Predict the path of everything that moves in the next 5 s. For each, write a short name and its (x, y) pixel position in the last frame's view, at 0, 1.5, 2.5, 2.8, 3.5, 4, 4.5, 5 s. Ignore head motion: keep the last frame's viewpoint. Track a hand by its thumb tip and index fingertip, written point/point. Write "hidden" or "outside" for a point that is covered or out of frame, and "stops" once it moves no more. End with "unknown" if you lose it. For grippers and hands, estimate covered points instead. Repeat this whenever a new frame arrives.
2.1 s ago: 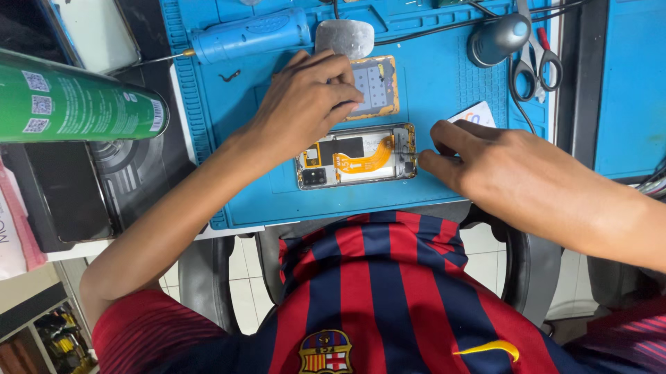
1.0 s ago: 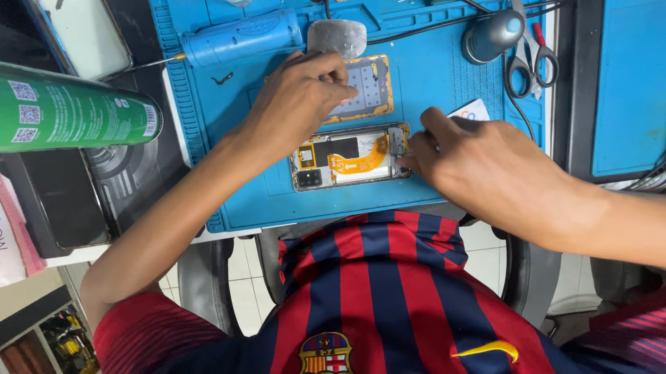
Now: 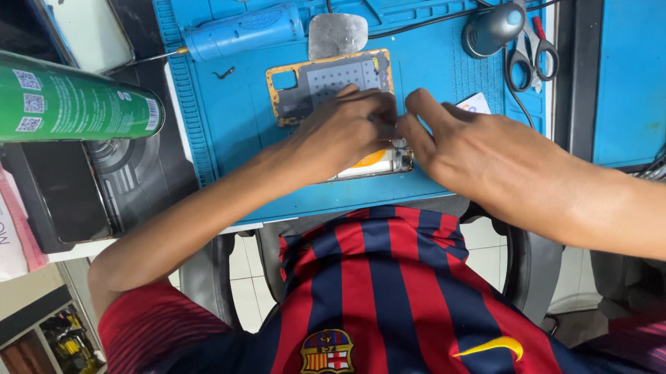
slim silver precision screwdriver: hidden (414, 148) (435, 161) (429, 167) (424, 169) hidden hidden hidden
left hand: (389, 149)/(399, 139) (394, 161)/(400, 150) (364, 127)/(357, 118) (348, 101)/(349, 94) (338, 104)/(345, 95) (336, 99)/(347, 92) (390, 171)/(400, 143) (389, 174)/(397, 154)
right hand: (475, 151)/(426, 112) (474, 154)/(421, 134) (476, 175)/(451, 153) (484, 180)/(446, 159) (488, 186)/(447, 165) (462, 187)/(460, 180) (457, 177)/(430, 141) (453, 177)/(426, 142)

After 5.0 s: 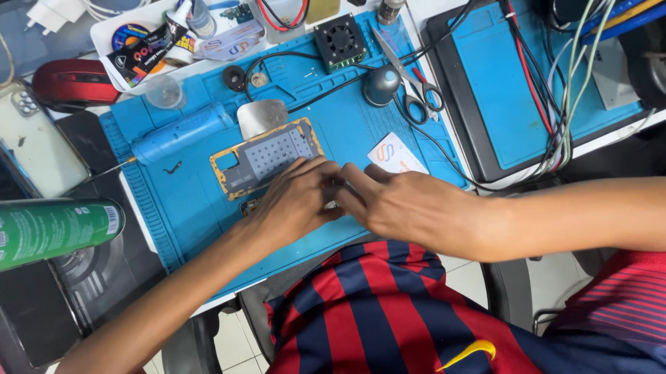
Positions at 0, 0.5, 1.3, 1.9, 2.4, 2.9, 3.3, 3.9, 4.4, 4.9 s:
left hand: (342, 217)/(343, 198) (345, 215)/(346, 196) (347, 218)/(344, 205) (347, 222)/(346, 209) (341, 220)/(338, 210) (272, 175)/(275, 167) (279, 169)/(283, 160) (275, 165)/(288, 154) (300, 198)/(305, 178) (339, 231)/(334, 213)
right hand: (390, 206)/(359, 183) (389, 207)/(381, 189) (387, 201)/(387, 180) (410, 205)/(348, 190) (408, 201)/(356, 191) (408, 208)/(348, 200) (405, 205)/(356, 195) (380, 218)/(366, 206) (379, 203)/(339, 186) (400, 205)/(358, 189)

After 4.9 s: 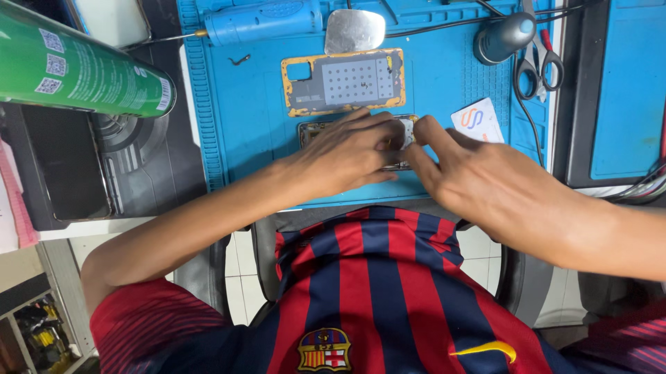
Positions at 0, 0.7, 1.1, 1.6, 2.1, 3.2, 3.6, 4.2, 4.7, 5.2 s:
slim silver precision screwdriver: hidden (422, 154) (428, 155) hidden hidden (425, 160) (424, 164) (453, 155) (458, 139) (448, 112)
left hand: (395, 185)/(396, 164) (398, 182)/(399, 168) (397, 183)/(396, 170) (397, 184)/(393, 168) (397, 183)/(397, 169) (398, 181)/(402, 168) (401, 178)/(402, 167) (394, 168)/(396, 151) stops
right hand: (477, 181)/(435, 148) (491, 186)/(420, 152) (493, 185)/(415, 152) (485, 181)/(419, 149) (485, 183)/(436, 150) (486, 186)/(410, 160) (487, 184)/(430, 156) (497, 168)/(468, 151) (491, 151)/(479, 137) (467, 125)/(457, 105)

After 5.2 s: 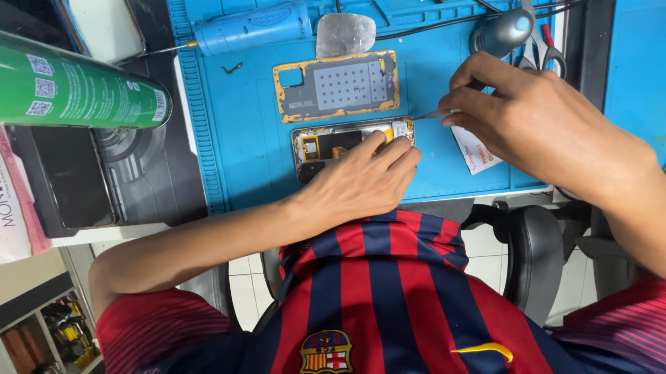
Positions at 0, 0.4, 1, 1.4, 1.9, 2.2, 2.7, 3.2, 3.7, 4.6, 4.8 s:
slim silver precision screwdriver: (441, 114) (440, 113) (434, 110) (458, 99) (465, 87) (468, 86) (469, 86) (469, 98) (426, 119) (415, 120) (415, 121)
left hand: (390, 176)/(386, 165) (392, 173)/(390, 162) (393, 178)/(386, 174) (401, 169)/(402, 120) (395, 183)/(403, 102) (396, 183)/(402, 105) (395, 184)/(401, 109) (396, 182)/(409, 123) (394, 182)/(400, 128) (394, 185)/(397, 125) (395, 186)/(396, 124)
right hand: (461, 127)/(450, 107) (456, 127)/(447, 106) (446, 120)/(456, 102) (451, 113)/(459, 95) (453, 90)/(458, 91) (458, 89)/(459, 92) (461, 86)/(460, 89) (468, 106)/(460, 93) (438, 131)/(464, 111) (453, 124)/(455, 103) (442, 130)/(453, 107)

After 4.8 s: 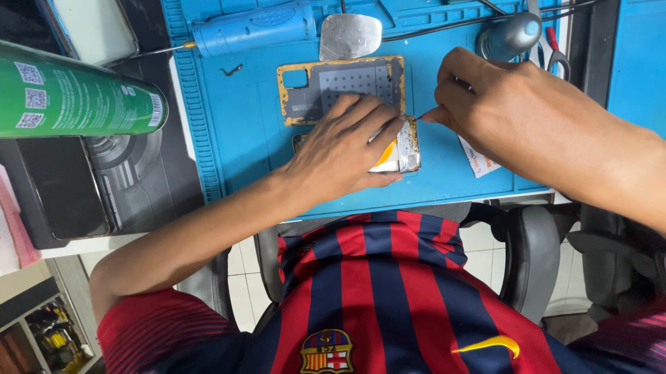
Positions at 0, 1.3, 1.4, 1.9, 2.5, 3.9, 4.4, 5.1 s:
slim silver precision screwdriver: (419, 117) (426, 114) (416, 118) (422, 114) (434, 108) (469, 125) (475, 134) (458, 163)
left hand: (397, 183)/(397, 121) (340, 120)/(342, 58) (341, 122)/(345, 59) (364, 128)/(367, 81) (389, 176)/(400, 118) stops
right hand: (446, 127)/(457, 103) (440, 136)/(449, 86) (440, 124)/(446, 97) (482, 121)/(438, 93) (467, 118)/(442, 97) (463, 128)/(465, 119) (468, 137)/(468, 130) (453, 168)/(454, 156)

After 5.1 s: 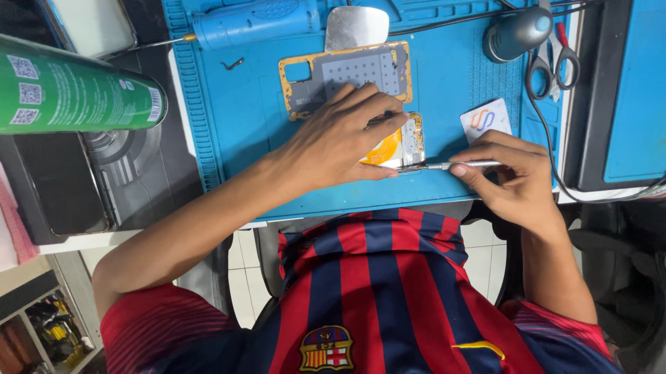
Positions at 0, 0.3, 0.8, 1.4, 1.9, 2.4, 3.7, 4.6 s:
slim silver precision screwdriver: (460, 164) (466, 161) (465, 155) (470, 129) (473, 130) (477, 131) (420, 115) (426, 118)
left hand: (392, 180)/(405, 118) (399, 181)/(413, 143) (407, 163)/(414, 150) (368, 98)/(375, 86) (393, 128)/(393, 93) (396, 185)/(403, 115) (393, 185)/(407, 117) (394, 185)/(409, 117)
right hand: (454, 169)/(456, 158) (459, 163)/(461, 153) (457, 155)/(459, 148) (461, 128)/(467, 122) (468, 128)/(469, 126) (470, 131)/(473, 123) (433, 120)/(463, 98) (454, 134)/(455, 110)

